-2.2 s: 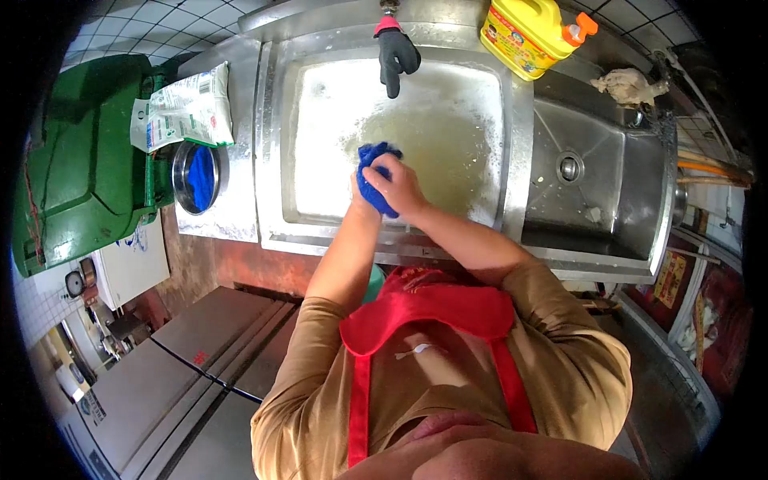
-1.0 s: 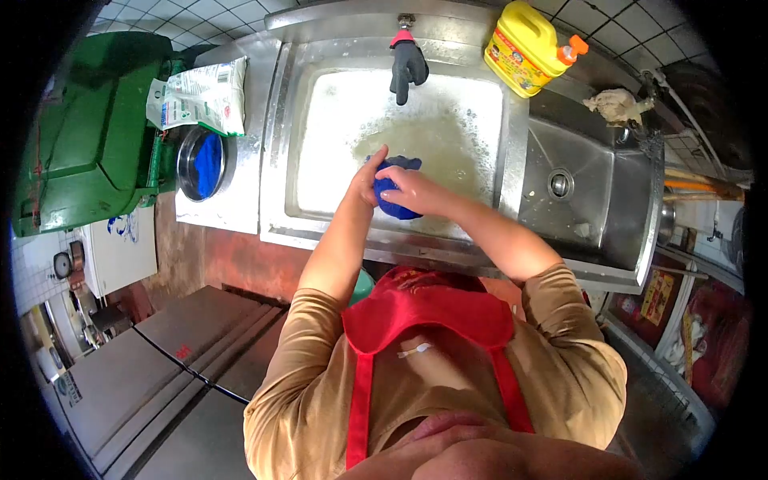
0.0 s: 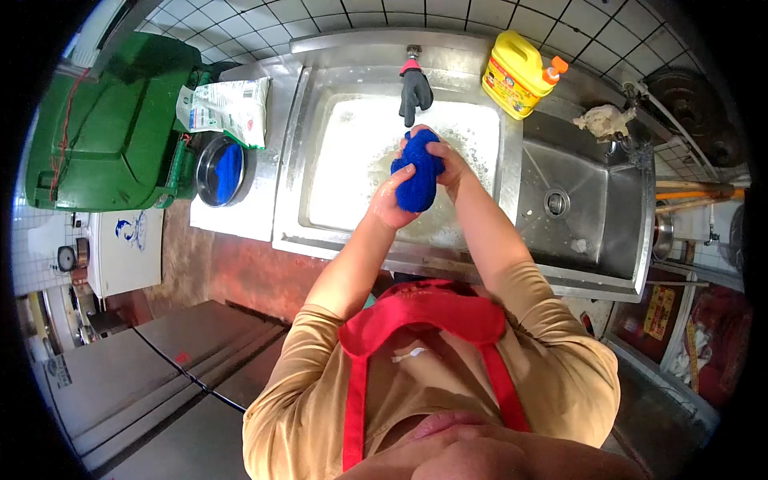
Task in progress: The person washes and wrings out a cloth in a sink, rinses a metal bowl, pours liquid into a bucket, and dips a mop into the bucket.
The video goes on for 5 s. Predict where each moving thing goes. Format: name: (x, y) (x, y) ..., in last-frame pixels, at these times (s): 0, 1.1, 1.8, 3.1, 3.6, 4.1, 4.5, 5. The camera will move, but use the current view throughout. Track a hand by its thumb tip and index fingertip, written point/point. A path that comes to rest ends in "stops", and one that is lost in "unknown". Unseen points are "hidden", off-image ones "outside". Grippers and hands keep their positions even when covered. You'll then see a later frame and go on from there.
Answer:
blue cloth: (418, 172) (415, 154) (427, 171) (206, 156) (215, 167) stops
left hand: (412, 168)/(424, 164) (400, 147)/(417, 153) (434, 184)/(428, 184) (207, 169)/(179, 171) (238, 162)/(235, 153) (249, 194)/(249, 185) (242, 201)/(244, 193) (212, 212)/(219, 204)
right hand: (435, 140)/(410, 129) (434, 116)/(407, 109) (406, 158)/(413, 154) (450, 189)/(447, 188) unknown

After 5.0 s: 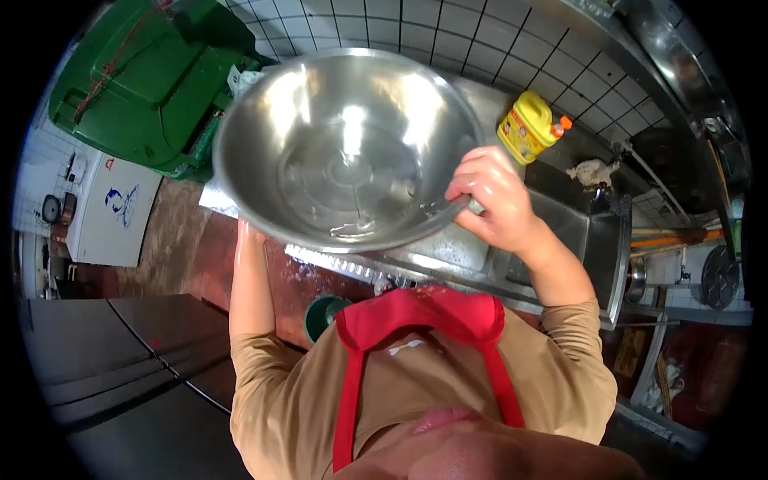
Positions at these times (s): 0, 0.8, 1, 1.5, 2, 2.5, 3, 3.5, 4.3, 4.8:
large stainless steel bowl: (350, 150) (435, 222) (435, 210) (444, 203) (440, 203) (431, 208) (440, 212) (454, 220) stops
white and green detergent bag: (244, 80) (244, 80) (244, 80) (244, 80) (263, 95) (270, 111) (223, 212) (352, 378) (349, 383) (341, 383)
left hand: (262, 180)/(267, 176) (397, 209)/(393, 214) (395, 210)/(392, 213) (338, 168)/(326, 167) (284, 117)/(282, 123) (301, 123)/(302, 126) (262, 182)/(264, 179) (323, 372)/(323, 369) (339, 384)/(338, 387) (336, 385)/(334, 389)
right hand: (455, 209)/(459, 192) (455, 224)/(466, 216) (456, 242)/(465, 232) (465, 240)/(474, 231) (465, 248)/(468, 238) (459, 252)/(462, 243) (473, 251)/(476, 244) (484, 248)/(488, 241) stops

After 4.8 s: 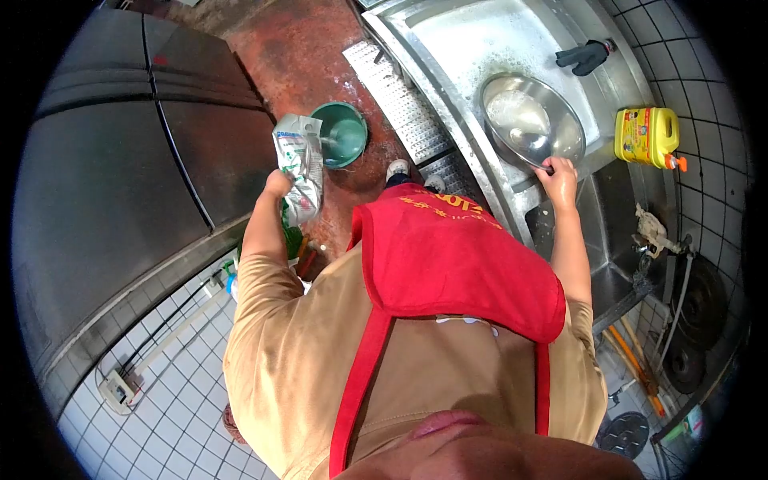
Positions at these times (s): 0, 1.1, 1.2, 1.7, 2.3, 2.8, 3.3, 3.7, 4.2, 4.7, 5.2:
large stainless steel bowl: (533, 121) (528, 117) (528, 119) (528, 120) (526, 114) (525, 114) (523, 109) (516, 86) stops
white and green detergent bag: (300, 167) (298, 165) (298, 164) (293, 160) (293, 160) (291, 161) (290, 166) (280, 175) (265, 182) (259, 181) (257, 176)
left hand: (292, 178)/(287, 181) (283, 173)/(283, 173) (283, 173)/(284, 173) (280, 171)/(283, 171) (278, 170)/(281, 168) (279, 174)/(279, 175) (283, 177)/(278, 183) (272, 187)/(269, 192) (254, 197)/(258, 193) (248, 188)/(254, 185) (246, 182)/(252, 180)
right hand: (536, 168)/(547, 166) (533, 157)/(545, 156) (535, 155)/(547, 154) (535, 155)/(549, 153) (534, 151)/(547, 149) (532, 152)/(545, 150) (524, 164)/(530, 156) (448, 142)/(445, 131) (306, 157)/(298, 170) (296, 159)/(283, 170) (296, 154)/(284, 164)

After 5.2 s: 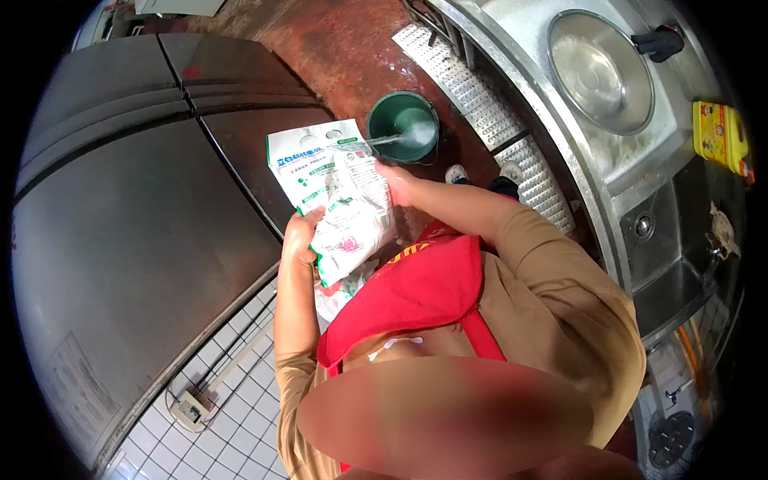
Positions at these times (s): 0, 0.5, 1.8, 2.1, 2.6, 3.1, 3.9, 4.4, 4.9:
white and green detergent bag: (336, 199) (330, 198) (330, 203) (329, 200) (331, 204) (331, 207) (331, 212) (401, 23) hidden
left hand: (323, 207)/(329, 201) (322, 207)/(328, 201) (324, 213)/(329, 208) (323, 208)/(330, 202) (329, 223)/(331, 218) (330, 233)/(331, 229) (346, 241)/(347, 233) (365, 92)/(362, 70) unknown
right hand: (373, 163)/(360, 174) (369, 169)/(359, 174) (366, 168)/(360, 181) (363, 164)/(357, 179) (366, 168)/(362, 178) (366, 169)/(363, 177) (359, 184)/(365, 178) outside (654, 122)/(672, 115)

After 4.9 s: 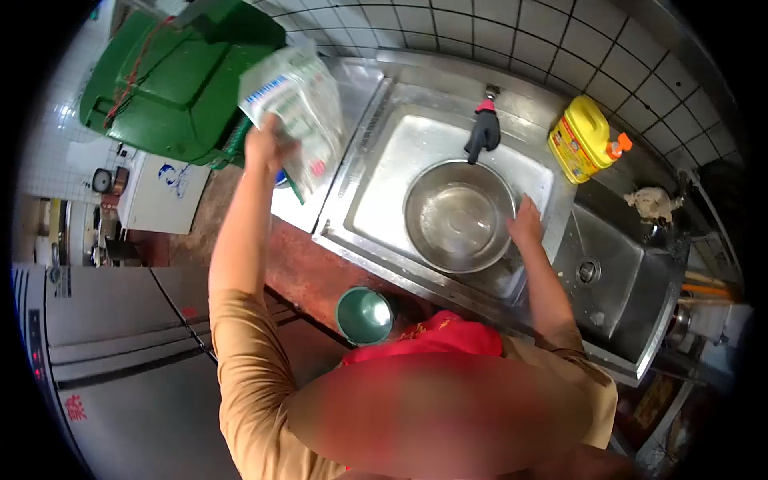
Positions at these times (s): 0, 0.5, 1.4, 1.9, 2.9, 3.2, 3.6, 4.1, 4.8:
large stainless steel bowl: (460, 216) (454, 219) (455, 228) (444, 217) (378, 263) (373, 320) (389, 337) (398, 333) (396, 326)
white and green detergent bag: (296, 114) (349, 85) stops
left hand: (273, 116)/(276, 115) (372, 139)/(355, 134) (410, 204)/(403, 200) (394, 212)/(383, 207) (312, 307)/(305, 304) (323, 365)/(321, 364) (353, 378)/(352, 377) (368, 379)/(367, 378) (368, 379)/(368, 375)
right hand: (511, 215)/(524, 191) (504, 222)/(511, 202) (497, 210)/(499, 203) (489, 206)/(486, 192) (407, 245)/(400, 225) (386, 309)/(376, 296) (383, 332)/(375, 321) (390, 325)/(382, 313) (383, 312)/(375, 301)

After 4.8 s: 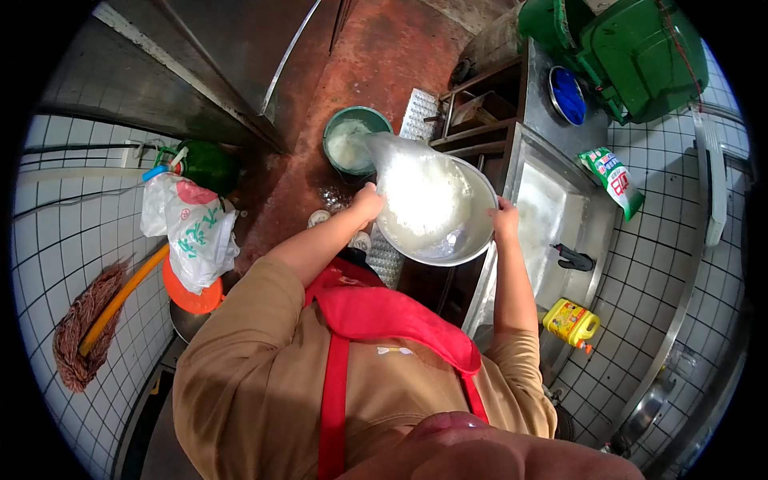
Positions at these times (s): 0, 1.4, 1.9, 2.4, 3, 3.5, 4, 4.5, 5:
large stainless steel bowl: (436, 209) (528, 162) (492, 175) (528, 224) (541, 271) (527, 245) (544, 257) (531, 234) (434, 196)
left hand: (384, 196)/(378, 191) (466, 177)/(468, 175) (436, 170)/(434, 164) (522, 184)/(515, 167) (334, 164)/(333, 162) (275, 212)/(276, 208) (290, 217)/(291, 214) (275, 241)/(276, 238) (255, 278)/(257, 278)
right hand: (490, 211)/(491, 198) (589, 117)/(586, 90) (556, 175)/(566, 156) (527, 279)/(524, 274) (533, 298)/(546, 301) (514, 269)/(513, 267) (530, 292)/(530, 291) (531, 286)/(532, 282) (466, 232)/(463, 232)

